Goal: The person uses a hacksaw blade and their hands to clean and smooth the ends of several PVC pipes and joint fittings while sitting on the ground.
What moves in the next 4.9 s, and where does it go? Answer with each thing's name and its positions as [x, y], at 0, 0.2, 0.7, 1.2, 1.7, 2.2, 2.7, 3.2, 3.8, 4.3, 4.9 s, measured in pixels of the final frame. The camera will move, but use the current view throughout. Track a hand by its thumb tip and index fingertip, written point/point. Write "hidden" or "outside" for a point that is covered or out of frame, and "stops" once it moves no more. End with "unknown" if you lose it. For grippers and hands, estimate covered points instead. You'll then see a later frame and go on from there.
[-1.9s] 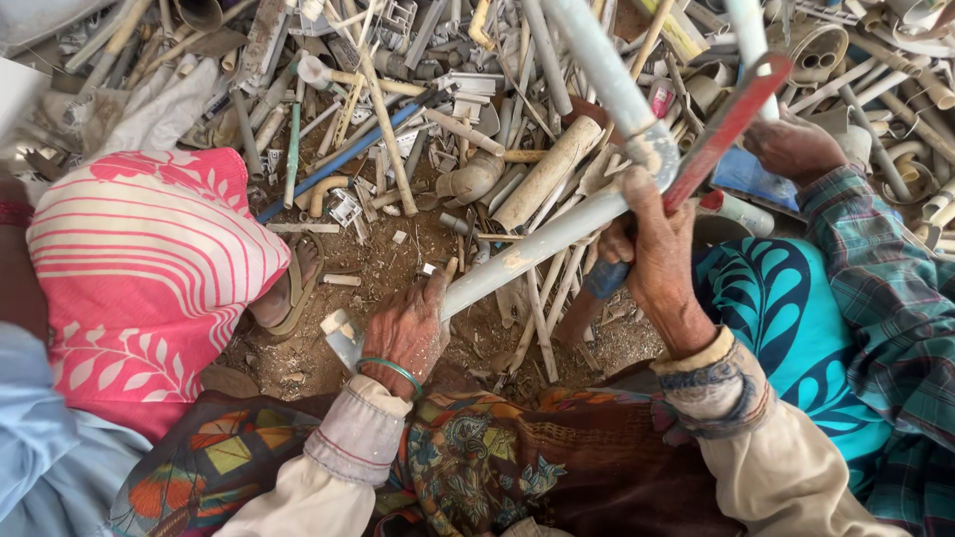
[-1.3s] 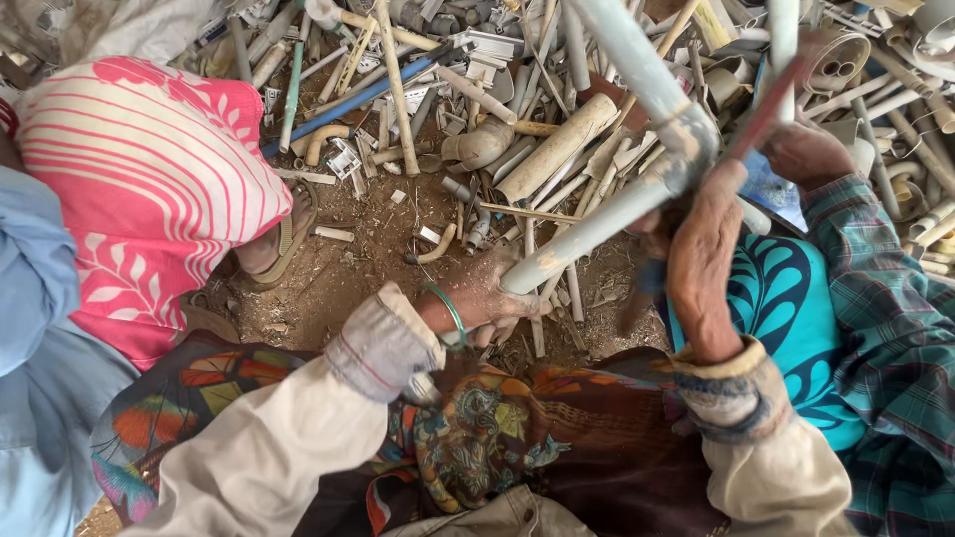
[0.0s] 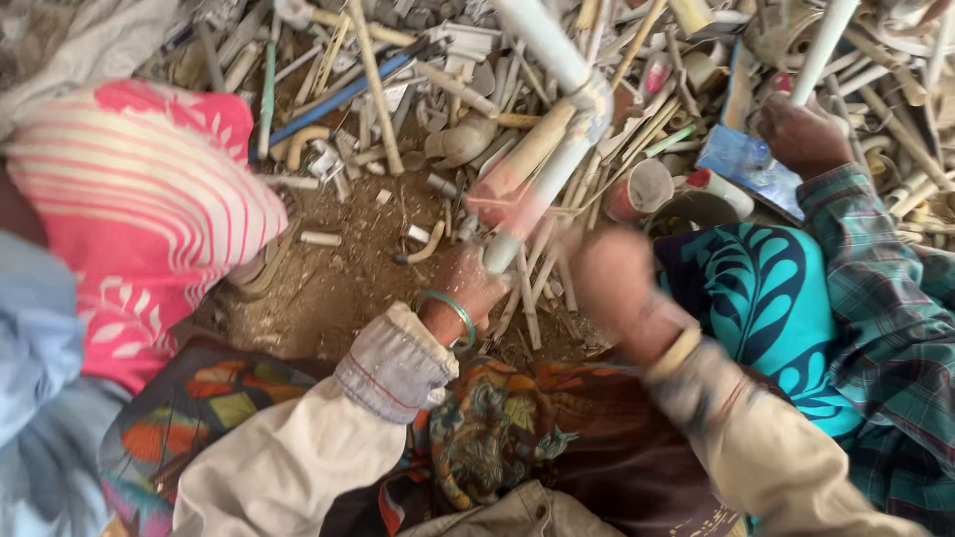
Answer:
gray PVC pipe with elbow joints: [543, 37] [548, 41] [558, 53] [566, 60] [524, 53] [524, 61] [534, 73] [529, 68] [524, 82] [572, 80] [462, 141]
red hacksaw blade with taped handle: [575, 239] [599, 211] [580, 215] [581, 202] [586, 203] [591, 198] [588, 206] [572, 232] [570, 208] [665, 168] [609, 239]
left hand: [510, 273]/[488, 265] [503, 277]/[486, 268] [492, 271]/[474, 260] [493, 269]/[477, 257] [506, 275]/[495, 262] [516, 286]/[503, 279] [523, 289]/[514, 291] [522, 294]/[517, 294] [513, 292]/[504, 296] [514, 299]/[487, 290] [554, 299]/[539, 285]
right hand: [549, 242]/[565, 238] [565, 232]/[576, 225] [550, 239]/[567, 248] [556, 218]/[576, 228] [558, 236]/[575, 245] [561, 215]/[576, 221] [573, 235]/[571, 220] [557, 242]/[557, 215] [548, 214]/[579, 220] [631, 164]/[645, 156] [560, 242]/[570, 221]

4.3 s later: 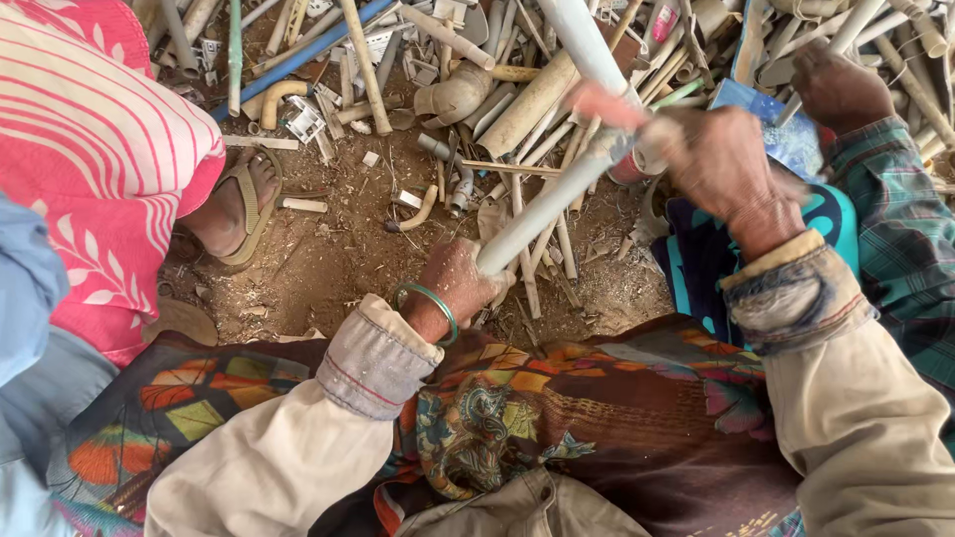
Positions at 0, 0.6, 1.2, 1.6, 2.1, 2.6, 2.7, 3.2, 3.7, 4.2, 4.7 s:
gray PVC pipe with elbow joints: [582, 39] [460, 102] [488, 83] [484, 90] [501, 109] [511, 107] [523, 102] [496, 96] [536, 103] [509, 107] [518, 101]
red hacksaw blade with taped handle: [679, 142] [618, 217] [609, 201] [589, 181] [622, 209] [634, 220] [647, 214] [632, 185] [683, 176] [623, 197] [600, 254]
left hand: [509, 277]/[480, 267] [551, 278]/[535, 263] [516, 248]/[504, 221] [517, 247]/[499, 231] [526, 271]/[530, 252] [532, 270]/[532, 256] [532, 270]/[528, 253] [519, 243]/[505, 232] [548, 286]/[537, 264] [538, 267]/[530, 253] [534, 262]/[521, 247]
right hand: [644, 136]/[656, 127] [565, 219]/[574, 196] [540, 213]/[580, 196] [531, 199]/[566, 180] [553, 246]/[593, 203] [568, 245]/[608, 214] [568, 241]/[605, 211] [553, 206]/[618, 186] [605, 153]/[623, 164] [577, 198]/[614, 189] [572, 250]/[590, 265]

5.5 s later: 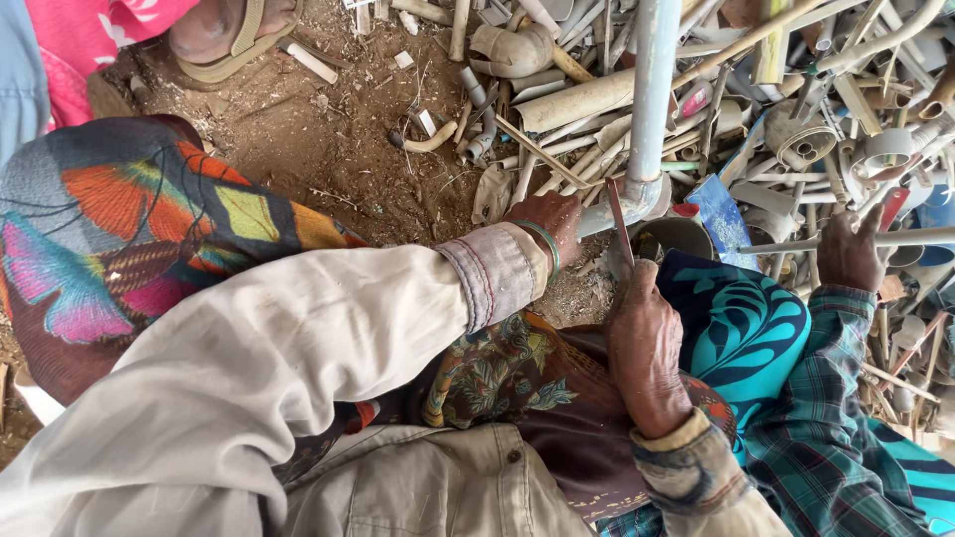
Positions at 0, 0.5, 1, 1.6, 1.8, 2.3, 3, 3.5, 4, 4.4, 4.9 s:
gray PVC pipe with elbow joints: [654, 82] [660, 89] [662, 85] [668, 89] [671, 91] [666, 100] [570, 153] [566, 150] [518, 156] [529, 136] [547, 135]
red hacksaw blade with taped handle: [633, 277] [624, 295] [635, 292] [644, 294] [717, 273] [728, 242] [618, 228] [584, 194] [597, 209] [479, 200] [498, 218]
left hand: [571, 238]/[568, 212] [569, 248]/[558, 234] [569, 250]/[561, 226] [576, 245]/[566, 242] [568, 252]/[560, 240] [562, 268]/[566, 246] [626, 41]/outside outside outside outside outside
right hand: [624, 281]/[636, 279] [611, 275]/[602, 298] [638, 282]/[636, 290] [641, 280]/[639, 285] [706, 253]/[688, 258] [659, 238]/[698, 207] [573, 230]/[592, 195] [582, 181]/[590, 168] [617, 188]/[579, 213] [487, 195]/[446, 212] [505, 194]/[469, 214]

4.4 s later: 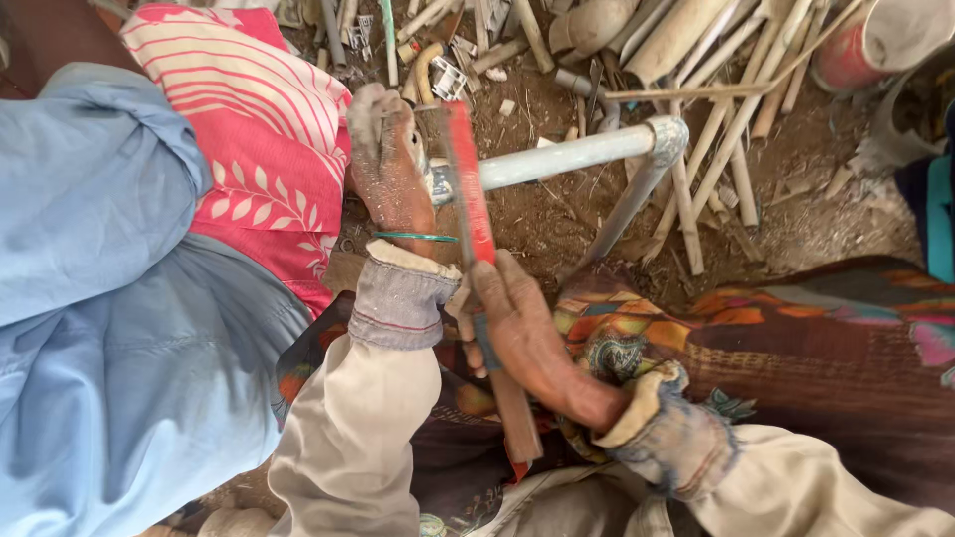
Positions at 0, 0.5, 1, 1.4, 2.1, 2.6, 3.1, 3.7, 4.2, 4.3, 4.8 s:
gray PVC pipe with elbow joints: [560, 158] [565, 150] [563, 154] [554, 147] [570, 138] [556, 133] [554, 131] [557, 142] [544, 136] [542, 136] [550, 133]
red hacksaw blade with taped handle: [483, 272] [469, 292] [493, 290] [466, 297] [484, 289] [514, 269] [496, 267] [524, 267] [497, 273] [526, 268] [509, 282]
left hand: [395, 107]/[384, 96] [405, 117]/[405, 95] [397, 111]/[384, 92] [386, 118]/[386, 101] [432, 118]/[419, 80] [431, 125]/[413, 93] [426, 126]/[429, 119] [446, 120]/[454, 125] [399, 110]/[439, 136] [405, 112]/[441, 135] [423, 116]/[456, 130]
right hand: [478, 269]/[469, 293] [458, 277]/[443, 304] [484, 278]/[472, 305] [456, 282]/[446, 307] [475, 270]/[458, 294] [508, 252]/[499, 279] [491, 256]/[481, 287] [519, 270]/[511, 290] [497, 258]/[490, 290] [513, 247]/[505, 283] [501, 279]/[487, 301]

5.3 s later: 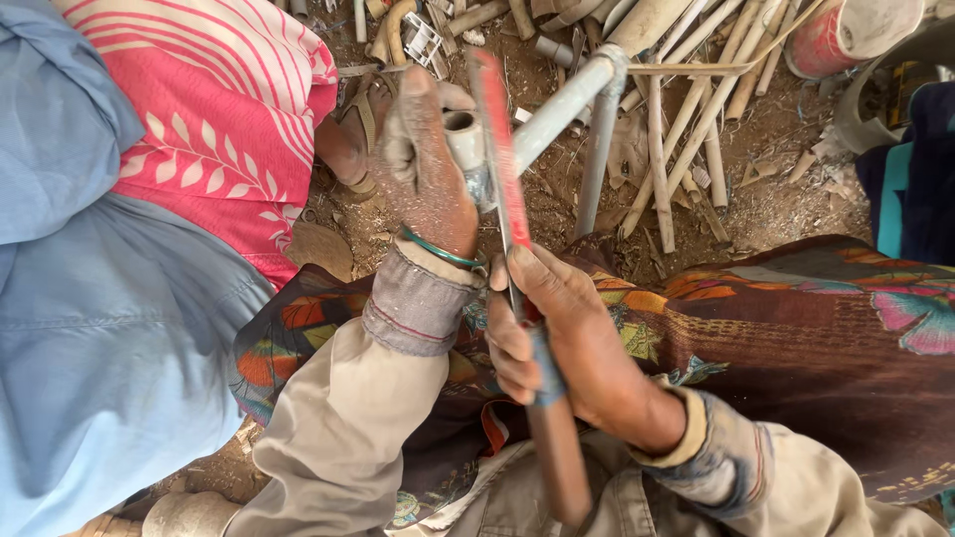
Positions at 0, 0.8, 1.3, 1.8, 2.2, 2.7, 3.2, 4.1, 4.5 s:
gray PVC pipe with elbow joints: [552, 116] [560, 124] [575, 116] [565, 115] [596, 97] [526, 105] [521, 114] [513, 134] [522, 117]
red hacksaw blade with taped handle: [521, 268] [513, 283] [536, 266] [527, 284] [548, 262] [547, 257] [561, 267] [517, 269] [541, 262]
left hand: [410, 96]/[455, 115] [436, 108]/[468, 123] [490, 103]/[489, 98] [478, 114]/[481, 106] [494, 101]/[495, 70] [467, 96]/[488, 52] [455, 109]/[454, 50] [447, 98]/[458, 63] [443, 102]/[451, 54]
right hand: [524, 257]/[500, 292] [519, 265]/[495, 304] [523, 269]/[507, 281] [523, 262]/[505, 292] [539, 257]/[519, 272] [538, 243]/[520, 270] [552, 255]/[534, 276] [517, 270]/[498, 296] [538, 256]/[516, 291]

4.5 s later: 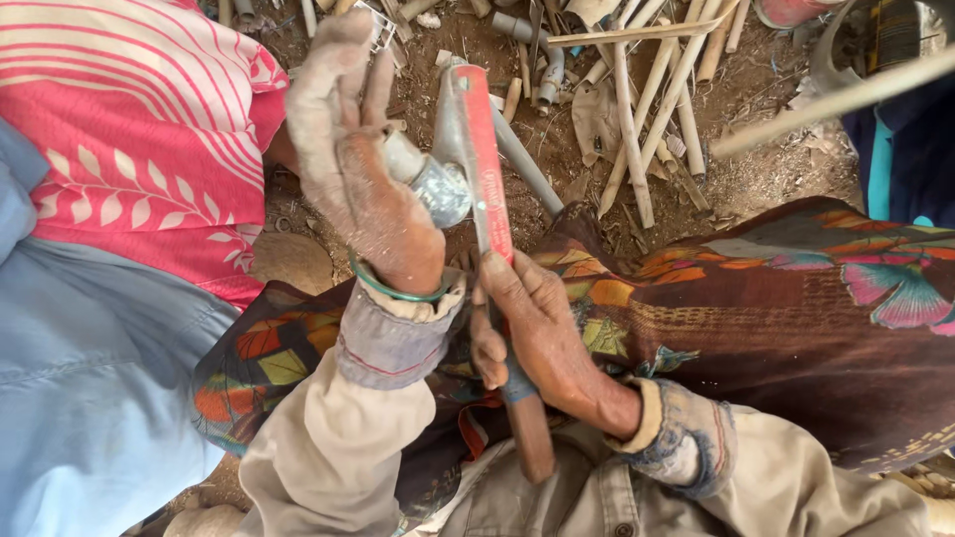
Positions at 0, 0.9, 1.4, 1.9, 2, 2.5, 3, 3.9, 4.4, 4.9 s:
gray PVC pipe with elbow joints: [449, 122] [433, 125] [431, 127] [435, 136] [437, 144] [421, 143] [422, 142] [418, 152] stops
red hacksaw blade with taped handle: [500, 268] [485, 261] [492, 272] [493, 273] [498, 271] [475, 290] [481, 285] [503, 256] [500, 253] [491, 255]
left hand: [358, 121]/[357, 66] [332, 156]/[299, 88] [346, 165]/[292, 99] [367, 168]/[321, 98] [372, 171]/[335, 102] [382, 167]/[344, 105] [382, 165]/[355, 102] [380, 156]/[354, 98] [362, 130]/[352, 89] [350, 124]/[326, 85]
right hand: [495, 264]/[478, 302] [469, 261]/[473, 297] [485, 276]/[482, 296] [483, 270]/[487, 298] [482, 263]/[487, 298] [457, 269]/[459, 306] [465, 260]/[467, 296] [488, 260]/[485, 278] [477, 253]/[473, 260] [470, 262]/[476, 277]

